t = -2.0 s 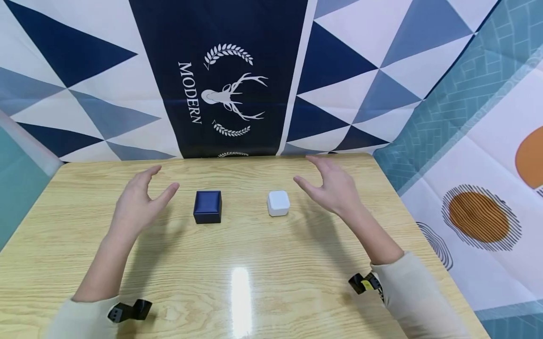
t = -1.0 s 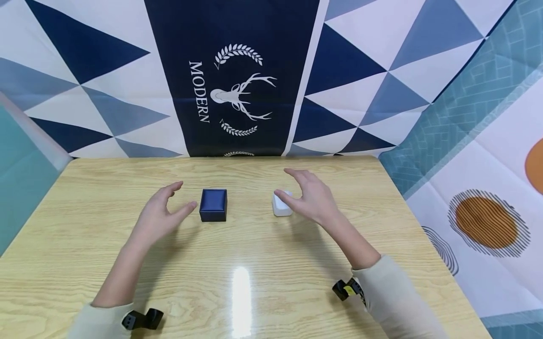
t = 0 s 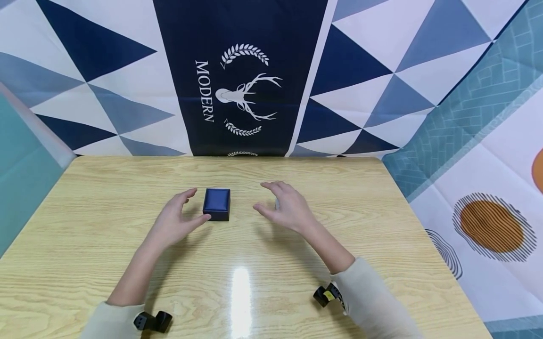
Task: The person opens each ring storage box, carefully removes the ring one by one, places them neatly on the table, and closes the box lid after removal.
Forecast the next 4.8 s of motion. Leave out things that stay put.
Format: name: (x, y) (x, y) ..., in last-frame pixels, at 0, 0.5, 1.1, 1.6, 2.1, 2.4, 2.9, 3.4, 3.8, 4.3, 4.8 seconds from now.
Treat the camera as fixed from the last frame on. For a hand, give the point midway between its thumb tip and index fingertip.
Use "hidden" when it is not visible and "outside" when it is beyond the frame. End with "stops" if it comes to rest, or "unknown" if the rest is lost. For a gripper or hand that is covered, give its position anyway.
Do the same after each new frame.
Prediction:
right hand: (267, 195) (256, 200) (245, 202) (240, 203) (236, 203) (234, 203) (232, 203) stops

